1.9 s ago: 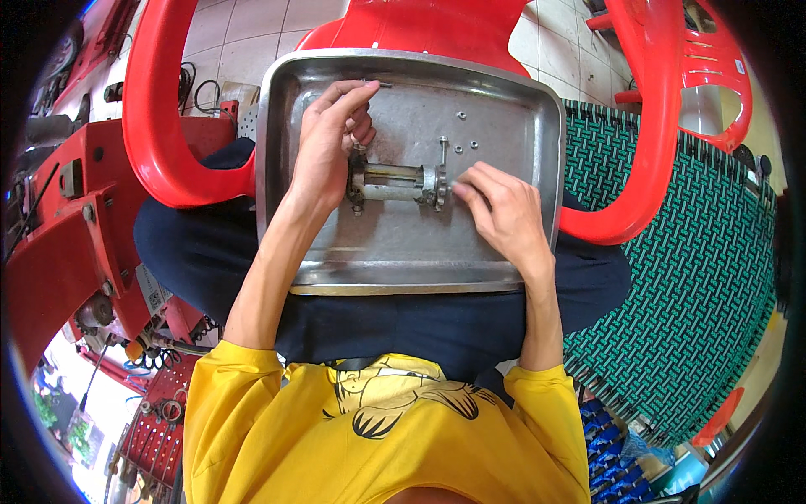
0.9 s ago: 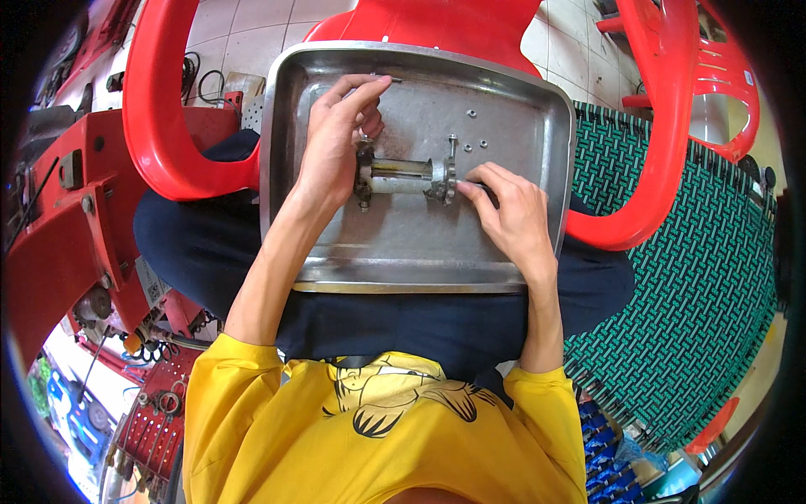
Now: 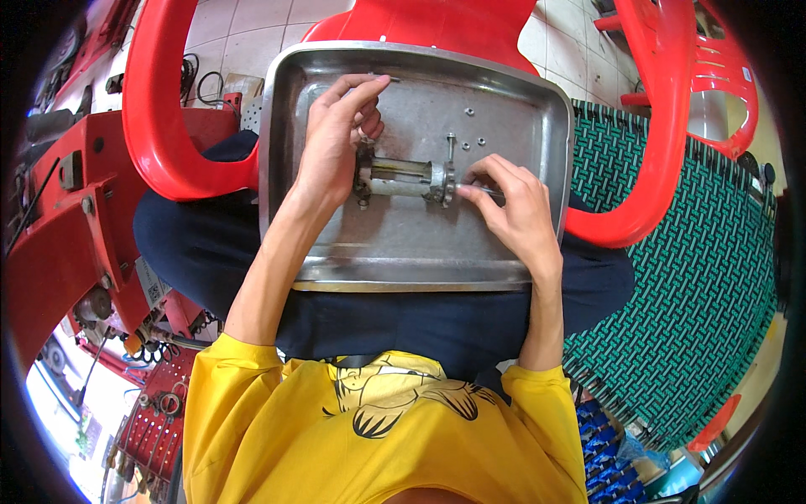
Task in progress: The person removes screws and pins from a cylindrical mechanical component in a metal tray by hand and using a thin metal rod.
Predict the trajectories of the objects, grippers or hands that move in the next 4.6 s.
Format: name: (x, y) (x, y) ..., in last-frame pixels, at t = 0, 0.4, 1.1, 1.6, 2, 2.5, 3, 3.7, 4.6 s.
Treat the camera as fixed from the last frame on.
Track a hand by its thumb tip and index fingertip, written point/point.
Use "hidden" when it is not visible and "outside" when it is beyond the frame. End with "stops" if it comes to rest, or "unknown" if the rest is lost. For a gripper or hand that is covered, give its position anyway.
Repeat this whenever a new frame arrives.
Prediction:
cylindrical metal assembly with sprocket: (403, 178) (403, 177) (401, 177) (401, 173) (401, 175) (424, 140) (425, 130) (422, 126) (418, 134)
long steel hex bolt: (480, 189) (466, 188) (464, 187) (471, 185) (462, 187) (474, 170) (476, 148) (476, 140) (482, 140)
left hand: (385, 79)/(383, 85) (384, 80)/(383, 85) (383, 79)/(380, 85) (380, 83)/(380, 88) (387, 90)/(384, 94) (414, 108)/(403, 97) (403, 157)/(417, 105) (407, 136)/(409, 102) (397, 165)/(414, 112)
right hand: (465, 184)/(476, 178) (466, 186)/(475, 178) (466, 189)/(473, 179) (465, 187)/(467, 165) (466, 184)/(468, 162) (475, 174)/(482, 161) (484, 141)/(487, 141) stops

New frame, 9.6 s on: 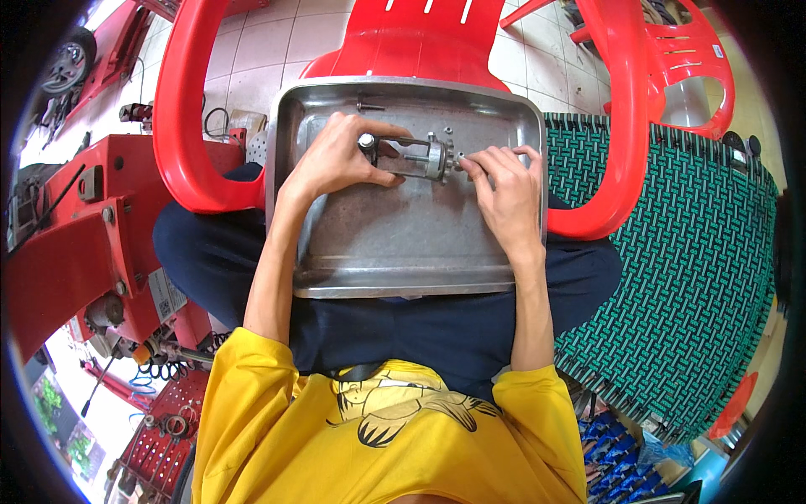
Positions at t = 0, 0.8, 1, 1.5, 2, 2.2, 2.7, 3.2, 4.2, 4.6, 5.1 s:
long steel hex bolt: (465, 168) (472, 164) (476, 167) (466, 167) (475, 167) (469, 173) (473, 163) (483, 160) (478, 179) (486, 173) (487, 170)
left hand: (392, 178)/(404, 136) (391, 178)/(402, 135) (392, 178)/(403, 135) (392, 177)/(405, 135) (392, 177)/(404, 137) (392, 178)/(406, 138) (390, 179)/(403, 134) (414, 186)/(419, 138) (405, 184)/(420, 139) stops
right hand: (464, 168)/(471, 160) (465, 164)/(473, 157) (465, 163)/(473, 157) (466, 163)/(475, 158) (466, 164)/(474, 160) (465, 165)/(475, 160) (464, 165)/(473, 160) (480, 159)/(486, 155) (480, 177)/(490, 173) stops

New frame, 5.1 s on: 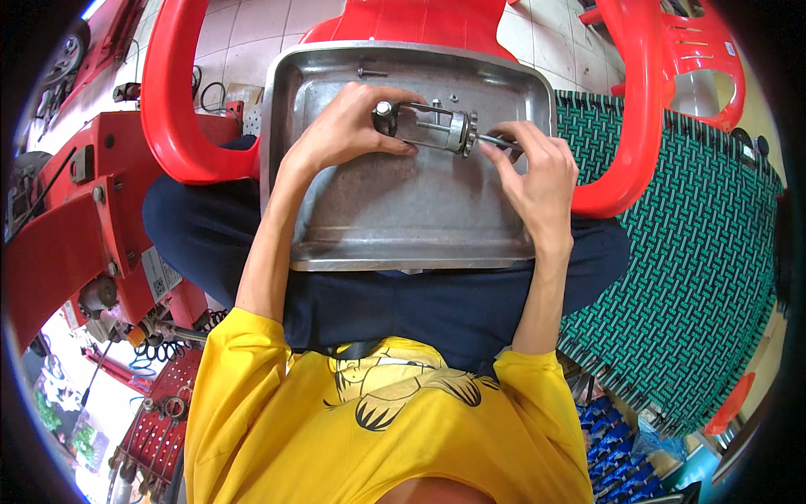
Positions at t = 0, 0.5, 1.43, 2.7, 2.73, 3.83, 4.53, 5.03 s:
cylindrical metal assembly with sprocket: (426, 126) (423, 126) (415, 117) (411, 111) (411, 111) (405, 117) (407, 105) (415, 109)
long steel hex bolt: (495, 140) (490, 143) (505, 129) (504, 116) (504, 115) (498, 127) (487, 85) (494, 88)
left hand: (405, 153)/(418, 103) (403, 154)/(418, 103) (400, 152)/(407, 98) (394, 149)/(398, 95) (394, 148)/(398, 95) (389, 149)/(395, 98) (405, 139)/(401, 91) (418, 144)/(415, 88)
right hand: (491, 143)/(502, 141) (492, 144)/(506, 137) (520, 127)/(530, 115) (549, 118)/(546, 120) (550, 117)/(547, 118) (542, 128)/(538, 134) (523, 74)/(514, 52) (529, 80)/(525, 70)

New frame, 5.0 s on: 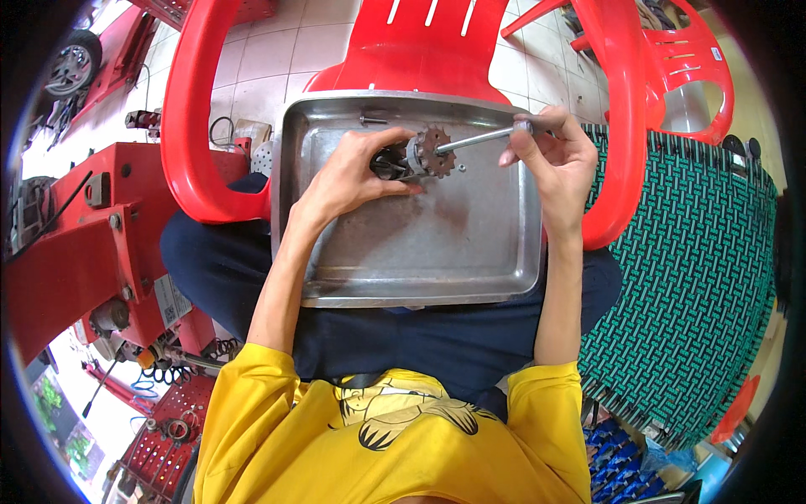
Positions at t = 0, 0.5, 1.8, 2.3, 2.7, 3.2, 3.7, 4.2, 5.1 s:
right hand: (513, 129)/(510, 118) (523, 116)/(521, 102) (522, 117)/(530, 97) (517, 125)/(524, 111) (523, 119)/(529, 106) (514, 119)/(523, 114) (513, 124)/(522, 124) (513, 129)/(523, 118) (511, 136)/(531, 116)

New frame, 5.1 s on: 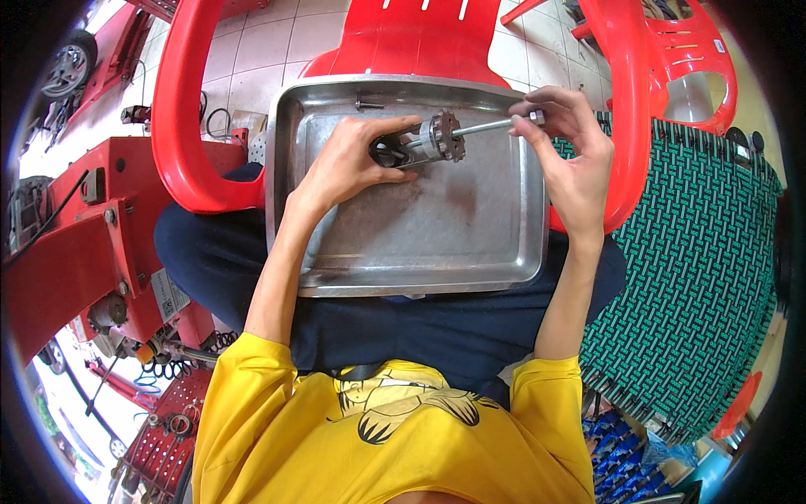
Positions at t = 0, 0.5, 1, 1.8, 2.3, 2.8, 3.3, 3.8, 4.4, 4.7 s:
long steel hex bolt: (496, 125) (493, 118) (495, 123) (497, 120) (475, 84) (486, 118) (488, 118) (493, 129) (493, 126) (489, 117)
left hand: (406, 174)/(417, 119) (407, 178)/(409, 117) (406, 176)/(416, 118) (406, 177)/(415, 120) (403, 173)/(401, 111) (400, 178)/(409, 116) stops
right hand: (511, 117)/(531, 97) (534, 106)/(554, 82) (524, 110)/(547, 87) (522, 108)/(533, 101) (522, 116)/(530, 88) (525, 112)/(533, 88) (513, 111)/(528, 100) (504, 125)/(522, 116) (514, 123)/(524, 104) (512, 117)/(530, 96)

